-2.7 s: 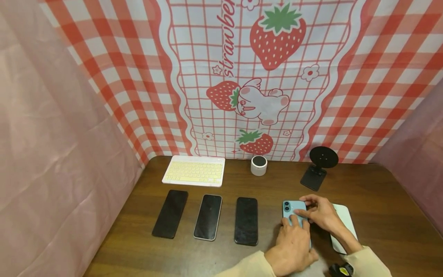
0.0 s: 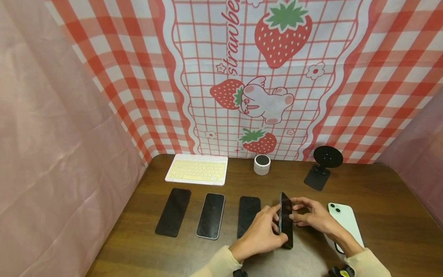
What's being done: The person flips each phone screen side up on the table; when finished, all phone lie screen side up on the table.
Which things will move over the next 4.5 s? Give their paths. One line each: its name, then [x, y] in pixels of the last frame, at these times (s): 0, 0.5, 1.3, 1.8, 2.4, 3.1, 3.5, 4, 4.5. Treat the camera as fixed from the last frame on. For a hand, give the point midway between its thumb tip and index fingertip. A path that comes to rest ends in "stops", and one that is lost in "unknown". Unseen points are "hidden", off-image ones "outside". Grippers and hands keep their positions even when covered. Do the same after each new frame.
left hand: [283, 220] [281, 225] [282, 229] [282, 229] [281, 229] [287, 216] [312, 226] [338, 243] [355, 252]
right hand: [289, 208] [291, 210] [293, 210] [294, 211] [294, 211] [303, 209] [321, 212] [343, 216] [349, 211]

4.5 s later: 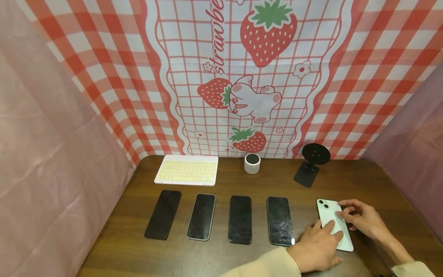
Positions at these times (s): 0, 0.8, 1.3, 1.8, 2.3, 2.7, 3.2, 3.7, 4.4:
pale green phone: [335, 225] [335, 224] [334, 224] [334, 224] [334, 224] [334, 224] [334, 222] [332, 220] [330, 216]
left hand: [342, 247] [340, 240] [344, 236] [342, 234] unknown
right hand: [337, 207] [336, 204] [336, 205] [335, 205] [335, 204] [337, 203] [339, 202] [336, 199] [330, 199]

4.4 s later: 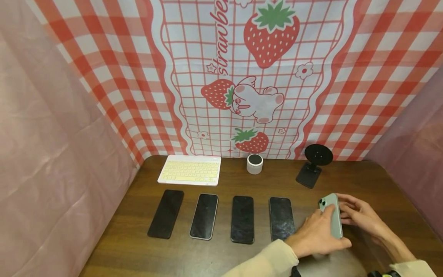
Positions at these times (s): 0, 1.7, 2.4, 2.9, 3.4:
pale green phone: [332, 216] [318, 221] [321, 224] stops
left hand: [343, 222] [309, 223] unknown
right hand: [332, 200] [321, 209] [326, 212] stops

